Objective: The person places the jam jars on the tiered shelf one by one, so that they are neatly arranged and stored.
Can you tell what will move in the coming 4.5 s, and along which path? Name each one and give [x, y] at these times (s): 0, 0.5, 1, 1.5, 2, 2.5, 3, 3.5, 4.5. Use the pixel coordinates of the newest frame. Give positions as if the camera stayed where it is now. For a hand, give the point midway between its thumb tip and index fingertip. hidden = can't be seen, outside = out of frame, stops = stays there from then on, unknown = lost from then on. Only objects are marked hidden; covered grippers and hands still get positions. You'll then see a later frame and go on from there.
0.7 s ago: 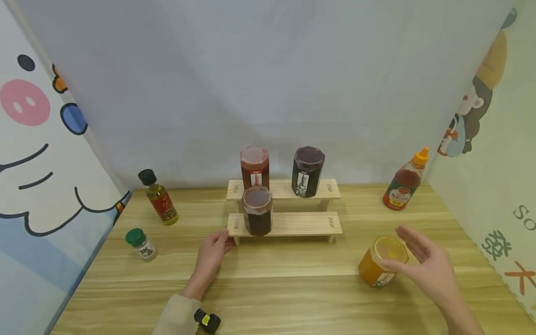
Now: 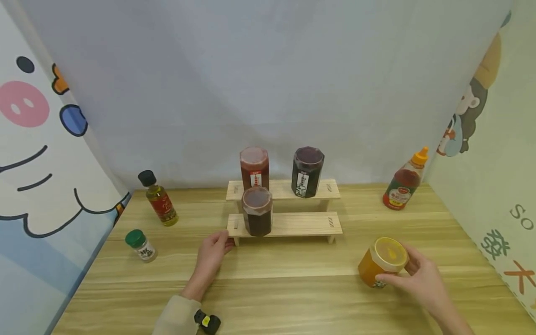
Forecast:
orange jam jar with yellow lid: [382, 262] [381, 260] [377, 257] [366, 245] [344, 224] [321, 211] [311, 209] [311, 209] hidden
right hand: [376, 253] [368, 253] [362, 249] [352, 238] [331, 218] [309, 206] [299, 204] [298, 204] unknown

